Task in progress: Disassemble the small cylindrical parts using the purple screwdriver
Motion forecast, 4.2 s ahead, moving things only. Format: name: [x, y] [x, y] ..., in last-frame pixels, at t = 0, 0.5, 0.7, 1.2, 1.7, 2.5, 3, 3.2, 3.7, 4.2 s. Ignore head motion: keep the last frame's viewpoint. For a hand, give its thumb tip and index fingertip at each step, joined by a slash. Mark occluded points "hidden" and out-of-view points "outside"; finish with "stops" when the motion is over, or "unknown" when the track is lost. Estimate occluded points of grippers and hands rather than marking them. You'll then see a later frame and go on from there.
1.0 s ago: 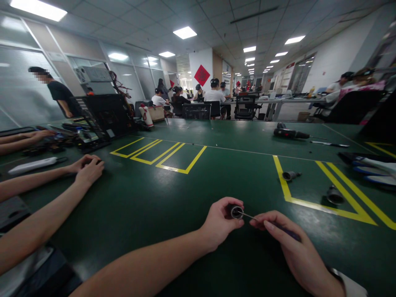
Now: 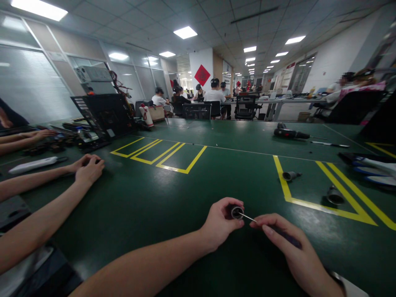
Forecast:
right hand: [262, 225]/[255, 226] [263, 226]/[256, 230] [261, 226]/[254, 226] [261, 224]/[254, 224] [263, 221]/[255, 222] [261, 231]/[254, 230] [260, 230]/[254, 238] stops

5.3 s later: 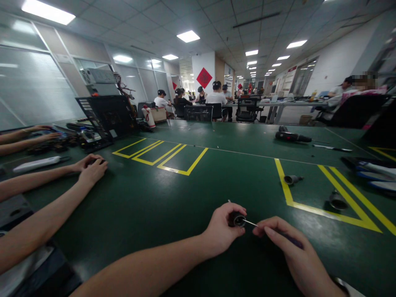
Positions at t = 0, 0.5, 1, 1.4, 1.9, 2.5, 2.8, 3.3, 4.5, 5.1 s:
purple screwdriver: [279, 233] [279, 241] [280, 239] [279, 233] [276, 238] [278, 234] [279, 241] [272, 243] [323, 196] [316, 203]
small cylindrical metal part: [238, 220] [238, 218] [239, 221] [238, 219] [238, 216] [236, 214] [235, 212] [242, 219] hidden [309, 204]
left hand: [244, 235]/[246, 216] [244, 232]/[246, 213] [244, 235]/[246, 217] [246, 232]/[246, 213] [247, 229]/[244, 209] [246, 226]/[243, 207] [244, 225]/[241, 205] [253, 237]/[250, 213] [249, 256]/[266, 236] [253, 270]/[270, 263]
right hand: [264, 227]/[257, 233] [265, 236]/[258, 237] [265, 232]/[260, 240] [267, 225]/[260, 231] [262, 232]/[256, 232] [265, 230]/[257, 230] [270, 234]/[262, 239] [263, 248]/[256, 241] [310, 194]/[312, 193] [309, 201]/[312, 201]

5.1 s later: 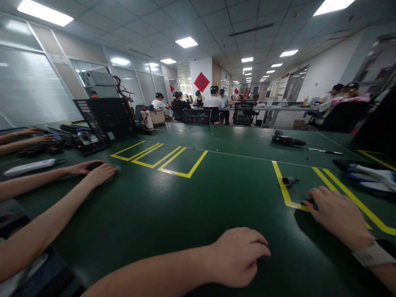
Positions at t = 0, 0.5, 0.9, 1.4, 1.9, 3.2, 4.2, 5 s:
purple screwdriver: [313, 202] [287, 179] [278, 193] [262, 221] [269, 218] [271, 221] [282, 215] [281, 234]
small cylindrical metal part: [308, 203] [307, 200] [307, 198] stops
small cylindrical metal part: [289, 181] [285, 181] [275, 191] [244, 222] [250, 225] [255, 215] [241, 208] [241, 213]
left hand: [259, 266]/[274, 259] [262, 281]/[272, 267] [263, 281]/[273, 268] [243, 231]/[249, 220] [254, 238]/[257, 216] [254, 241]/[269, 232] [235, 205]/[239, 199] [243, 218]/[240, 204]
right hand: [306, 201]/[310, 201] [283, 182]/[283, 176] [271, 190]/[268, 187] [256, 228]/[251, 223] [256, 222]/[259, 218] [260, 218]/[254, 213] [269, 209]/[268, 225] [268, 231]/[262, 238]

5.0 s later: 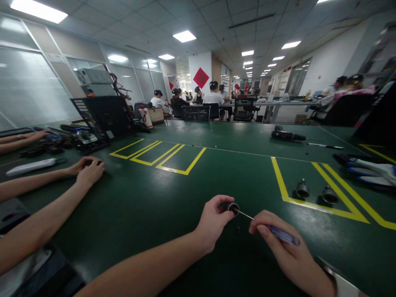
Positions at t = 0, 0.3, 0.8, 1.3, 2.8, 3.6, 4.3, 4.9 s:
purple screwdriver: [272, 230] [266, 239] [263, 244] [264, 216] [268, 224] [261, 224] [268, 228] [261, 236]
small cylindrical metal part: [233, 210] [233, 213] [231, 215] [230, 211] [235, 216] [232, 210] [237, 220] [233, 210]
left hand: [236, 214]/[234, 200] [237, 214]/[234, 203] [235, 214]/[234, 206] [232, 211]/[232, 201] [237, 220]/[236, 207] [233, 216]/[230, 202] [240, 229]/[238, 212] [235, 215]/[230, 201]
right hand: [259, 227]/[253, 234] [253, 236]/[247, 240] [251, 245]/[241, 241] [254, 207]/[252, 224] [254, 218]/[259, 240] [250, 221]/[253, 240] [256, 225]/[258, 243] [249, 233]/[253, 252]

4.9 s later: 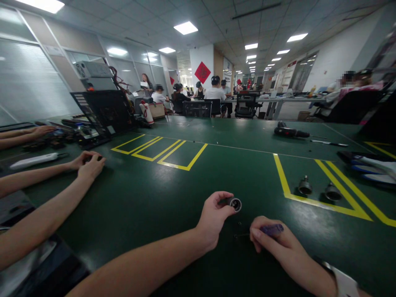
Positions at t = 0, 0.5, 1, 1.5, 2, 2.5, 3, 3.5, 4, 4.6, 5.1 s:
purple screwdriver: [264, 231] [286, 230] [268, 242] [265, 248] [264, 247] [264, 249] [276, 255] [271, 218] [270, 218] [272, 234] [269, 241]
left hand: [237, 210]/[232, 196] [237, 208]/[234, 194] [238, 211]/[237, 197] [236, 210]/[241, 198] [237, 212]/[243, 199] [236, 211]/[241, 201] [237, 212]/[242, 202] [232, 205]/[235, 196] [233, 204]/[234, 192] [239, 210]/[240, 195] [237, 207]/[241, 201]
right hand: [251, 227]/[255, 246] [272, 226]/[265, 239] [257, 241]/[247, 236] [254, 245]/[241, 240] [255, 244]/[243, 240] [254, 244]/[243, 242] [262, 248]/[252, 248] [262, 212]/[261, 227] [255, 212]/[259, 230] [261, 231]/[254, 233] [257, 238]/[248, 234]

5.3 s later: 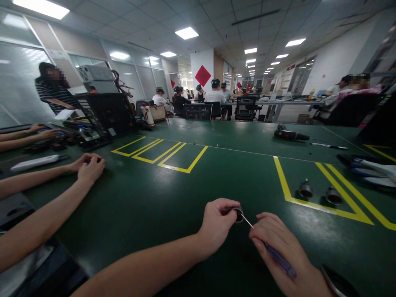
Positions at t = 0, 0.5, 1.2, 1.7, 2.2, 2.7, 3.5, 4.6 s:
purple screwdriver: [269, 247] [278, 237] [281, 214] [275, 218] [274, 214] [273, 216] [274, 214] [269, 217]
small cylindrical metal part: [237, 214] [231, 203] [239, 192] [238, 197] stops
left hand: [238, 212]/[242, 206] [239, 218]/[237, 193] [250, 200]/[239, 190] [248, 203]/[242, 200] [249, 203]/[241, 201] [249, 202]/[241, 201] [248, 200]/[240, 200] [246, 199]/[240, 200]
right hand: [258, 244]/[247, 239] [265, 234]/[258, 231] [270, 208]/[270, 212] [263, 212]/[261, 220] [264, 205]/[259, 212] [260, 210]/[256, 215] [264, 207]/[257, 211] [259, 212]/[255, 215]

